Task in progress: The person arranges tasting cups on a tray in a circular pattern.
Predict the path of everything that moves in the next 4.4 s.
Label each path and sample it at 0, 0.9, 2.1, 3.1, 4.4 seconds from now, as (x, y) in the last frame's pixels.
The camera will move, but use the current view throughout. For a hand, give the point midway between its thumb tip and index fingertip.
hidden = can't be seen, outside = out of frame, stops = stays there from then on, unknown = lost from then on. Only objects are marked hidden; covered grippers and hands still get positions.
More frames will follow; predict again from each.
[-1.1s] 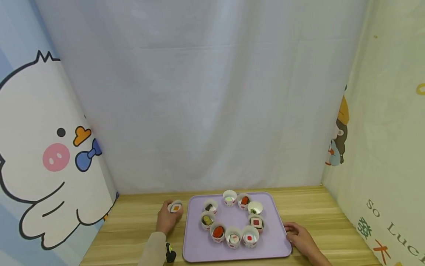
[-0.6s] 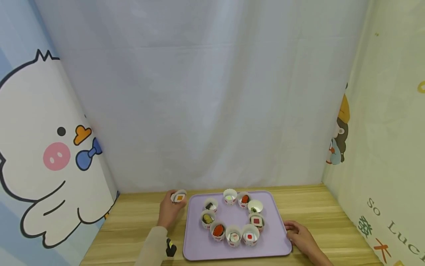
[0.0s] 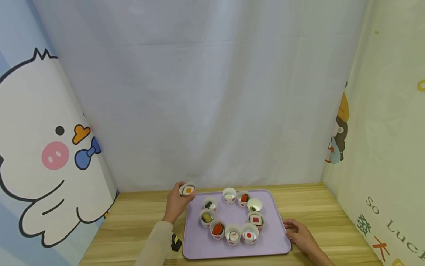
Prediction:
white paper cup with orange-centered sushi: (188, 191) (195, 188) (213, 188) (215, 190) (217, 196)
left hand: (189, 185) (197, 183) (214, 184) (216, 184) (208, 185)

